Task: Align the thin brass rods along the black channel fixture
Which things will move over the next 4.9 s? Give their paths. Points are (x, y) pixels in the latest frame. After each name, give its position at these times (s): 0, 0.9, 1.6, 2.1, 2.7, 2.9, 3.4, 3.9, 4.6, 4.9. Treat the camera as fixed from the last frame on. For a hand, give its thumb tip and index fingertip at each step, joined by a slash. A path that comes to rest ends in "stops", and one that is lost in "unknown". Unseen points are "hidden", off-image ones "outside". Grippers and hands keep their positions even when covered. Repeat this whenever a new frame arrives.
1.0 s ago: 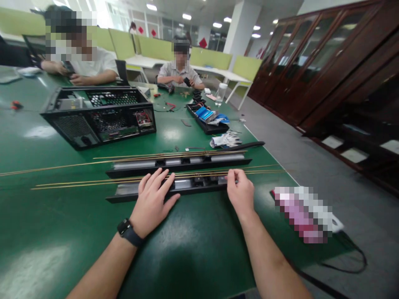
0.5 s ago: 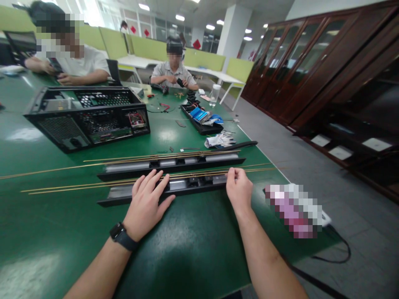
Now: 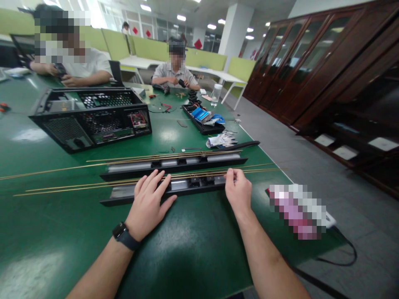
thin brass rod: (173, 179) (173, 179) (174, 179) (167, 179) (182, 177) (187, 176) (188, 176) (184, 177) (181, 177) (178, 177)
right hand: (228, 169)/(226, 175) (229, 169)/(226, 173) (229, 169)/(227, 173) (222, 171)/(219, 173) (240, 168)/(237, 171) (243, 168)/(242, 170) (244, 169)/(245, 169) (241, 169)/(238, 173) (241, 168)/(237, 173) (239, 169)/(234, 174)

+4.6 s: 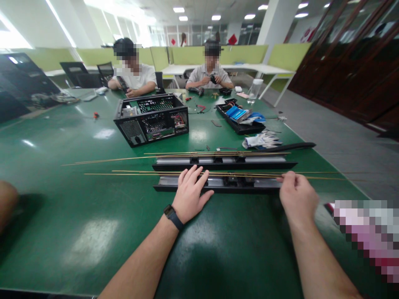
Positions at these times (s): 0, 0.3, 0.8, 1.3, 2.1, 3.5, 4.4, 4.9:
thin brass rod: (216, 175) (213, 176) (213, 176) (214, 176) (213, 175) (207, 175) (201, 174) (198, 175)
right hand: (289, 173)/(282, 178) (286, 173)/(279, 179) (285, 174)/(283, 179) (275, 175)/(272, 182) (274, 176)/(271, 182) (275, 175)/(273, 178) (265, 176)/(266, 180) (266, 175)/(265, 177)

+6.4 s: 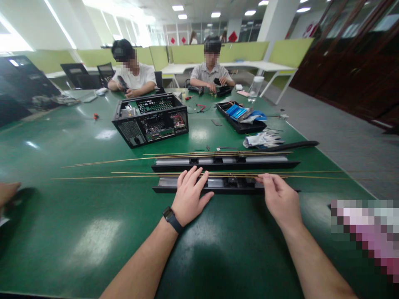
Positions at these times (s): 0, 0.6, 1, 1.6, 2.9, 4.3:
right hand: (264, 175)/(258, 177) (265, 175)/(257, 177) (261, 176)/(255, 178) (264, 175)/(255, 177) (274, 174)/(265, 177) (266, 174)/(259, 176)

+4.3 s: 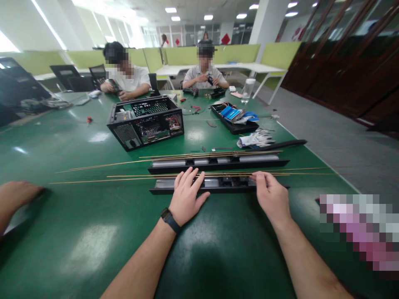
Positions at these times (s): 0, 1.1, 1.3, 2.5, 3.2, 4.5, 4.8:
thin brass rod: (189, 178) (194, 177) (198, 177) (209, 176) (217, 177) (228, 177) (234, 177)
right hand: (258, 173)/(252, 175) (255, 174)/(251, 176) (264, 172)/(260, 174) (265, 171)/(262, 175) (264, 172)/(262, 176) (262, 176)/(258, 177) (266, 175)/(264, 175)

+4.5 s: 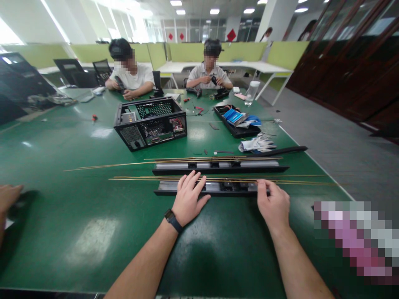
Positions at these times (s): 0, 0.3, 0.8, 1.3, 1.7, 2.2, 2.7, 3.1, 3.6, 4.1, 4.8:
thin brass rod: (228, 181) (234, 181) (238, 180) (241, 181) (239, 181) (239, 180) (242, 180) (247, 180) (252, 180) (253, 181) (256, 181)

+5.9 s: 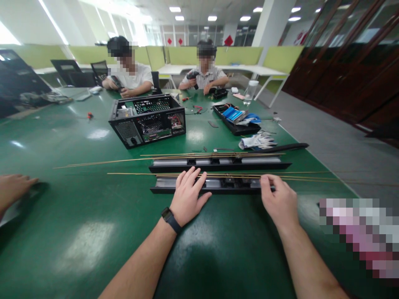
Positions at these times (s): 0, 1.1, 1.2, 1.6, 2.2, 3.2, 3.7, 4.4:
thin brass rod: (265, 179) (271, 179) (272, 179) (272, 179) (274, 179) (278, 178) stops
right hand: (263, 177)/(262, 178) (268, 177)/(264, 178) (270, 176)/(266, 178) (262, 177)/(260, 178) (263, 177)/(262, 178) (275, 176)/(271, 178) (268, 177)/(265, 178) (258, 178)/(256, 178)

